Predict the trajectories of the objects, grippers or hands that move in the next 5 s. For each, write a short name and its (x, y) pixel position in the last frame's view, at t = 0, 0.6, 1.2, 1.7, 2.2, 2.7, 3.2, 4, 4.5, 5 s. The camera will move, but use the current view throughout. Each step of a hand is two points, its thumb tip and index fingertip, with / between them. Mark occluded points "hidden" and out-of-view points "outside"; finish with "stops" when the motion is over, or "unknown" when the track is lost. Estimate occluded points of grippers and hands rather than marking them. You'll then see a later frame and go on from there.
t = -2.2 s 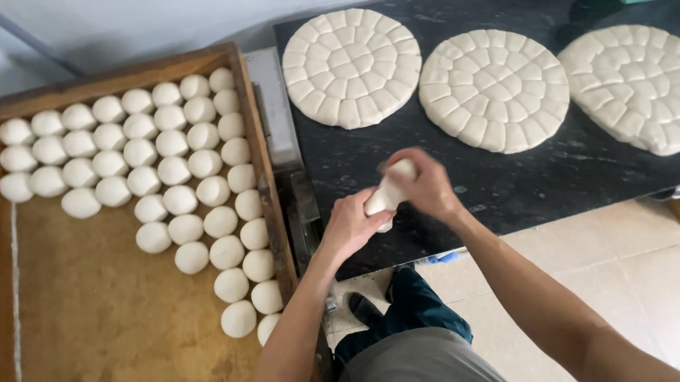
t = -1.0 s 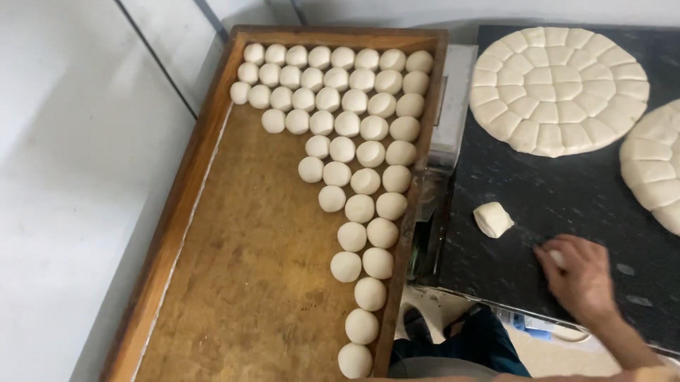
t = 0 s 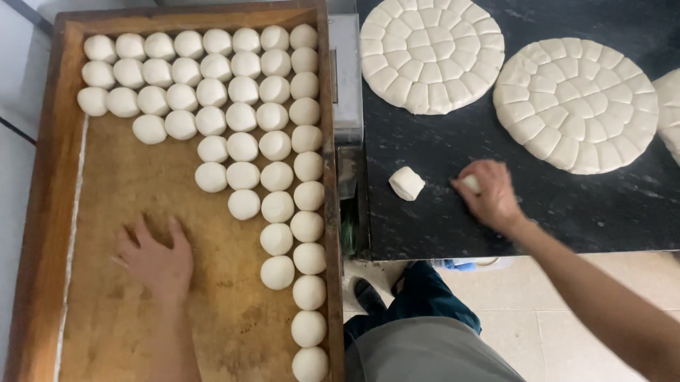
white dough piece: (471, 184) (481, 134) (476, 150) (256, 90) (124, 133) stops
white dough piece: (406, 184) (406, 184) (406, 184) (406, 184) (406, 184) (406, 184) (464, 186) (437, 144) (438, 147) (434, 153)
left hand: (175, 219)/(140, 216) (178, 217)/(144, 214) (178, 219)/(139, 214) (173, 217)/(131, 212) (173, 216)/(130, 212) (175, 212)/(139, 209) (187, 216)/(156, 212) stops
right hand: (456, 183)/(464, 180) (466, 127)/(473, 128) (456, 150)/(471, 143) (249, 122)/(237, 81) (113, 126)/(59, 80) (406, 141)/(403, 131) (462, 190)/(459, 177) (420, 141)/(432, 136) (418, 144)/(431, 141) (415, 149)/(428, 150)

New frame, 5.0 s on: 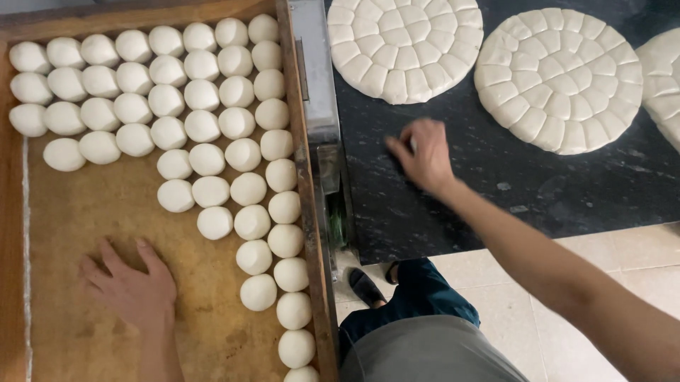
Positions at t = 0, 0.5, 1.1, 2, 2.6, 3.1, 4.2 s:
white dough piece: (411, 143) (416, 152) (440, 146) (28, 138) (18, 162) stops
white dough piece: (416, 86) (416, 86) (416, 86) (416, 86) (416, 86) (419, 88) (424, 182)
white dough piece: (395, 87) (395, 87) (395, 87) (395, 87) (395, 87) (396, 91) (397, 183)
left hand: (142, 242)/(103, 242) (139, 243)/(102, 241) (123, 252)/(78, 252) (123, 247)/(67, 247) (127, 253)/(84, 255) (142, 251)/(103, 249) (373, 220)/(385, 184)
right hand: (391, 143)/(405, 143) (398, 154)/(406, 147) (430, 165)/(438, 135) (0, 144)/outside (418, 90)/(414, 101) (416, 71)/(422, 75) (403, 187)/(417, 152)

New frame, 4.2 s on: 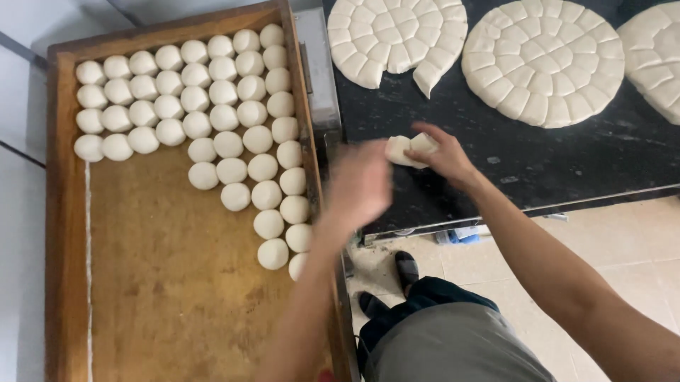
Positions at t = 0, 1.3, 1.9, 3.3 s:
white dough piece: (423, 147) (479, 142) (441, 144) (466, 138)
left hand: (372, 174)/(380, 142) (166, 259)/(136, 253) (134, 249)/(116, 248) (138, 239)/(113, 240)
right hand: (404, 154)/(416, 123) (461, 140)/(473, 133) (427, 138)/(438, 137) (445, 138)/(459, 125)

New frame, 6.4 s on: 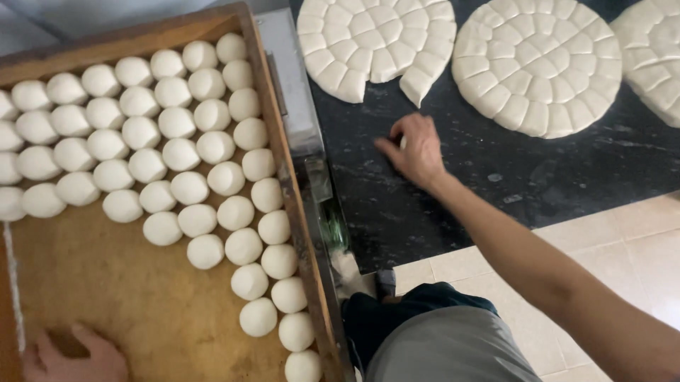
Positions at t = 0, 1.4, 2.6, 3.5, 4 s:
white dough piece: (404, 141) (428, 124) (73, 216) stops
white dough piece: (415, 85) (415, 85) (415, 85) (410, 72) (427, 126)
left hand: (82, 328)/(45, 331) (70, 329)/(34, 333) (37, 348)/outside (83, 329)/(45, 335) (80, 333)/(43, 339)
right hand: (382, 143)/(396, 139) (413, 120)/(419, 120) (44, 178)/outside (416, 63)/(418, 59) (410, 127)/(424, 111)

